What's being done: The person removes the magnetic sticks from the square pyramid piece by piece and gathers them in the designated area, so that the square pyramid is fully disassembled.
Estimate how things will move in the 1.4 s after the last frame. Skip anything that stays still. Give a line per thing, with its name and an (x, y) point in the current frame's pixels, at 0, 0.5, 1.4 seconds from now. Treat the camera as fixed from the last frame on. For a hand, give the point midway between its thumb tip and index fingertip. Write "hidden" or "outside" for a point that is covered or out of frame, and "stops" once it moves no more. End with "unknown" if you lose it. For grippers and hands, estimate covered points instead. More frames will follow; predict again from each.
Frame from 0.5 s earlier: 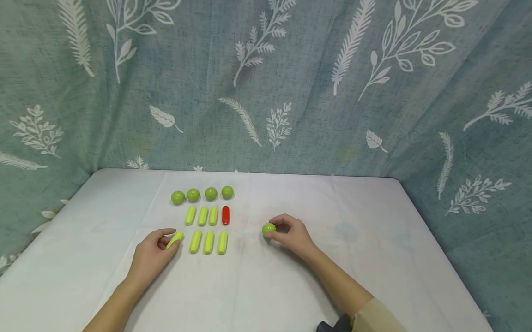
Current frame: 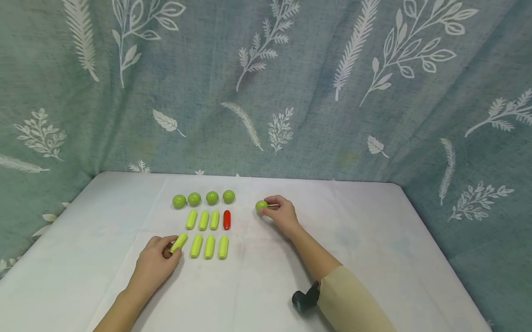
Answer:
green magnetic ball: (261, 207) (250, 196) (245, 196)
right hand: (252, 205) (241, 195) unknown

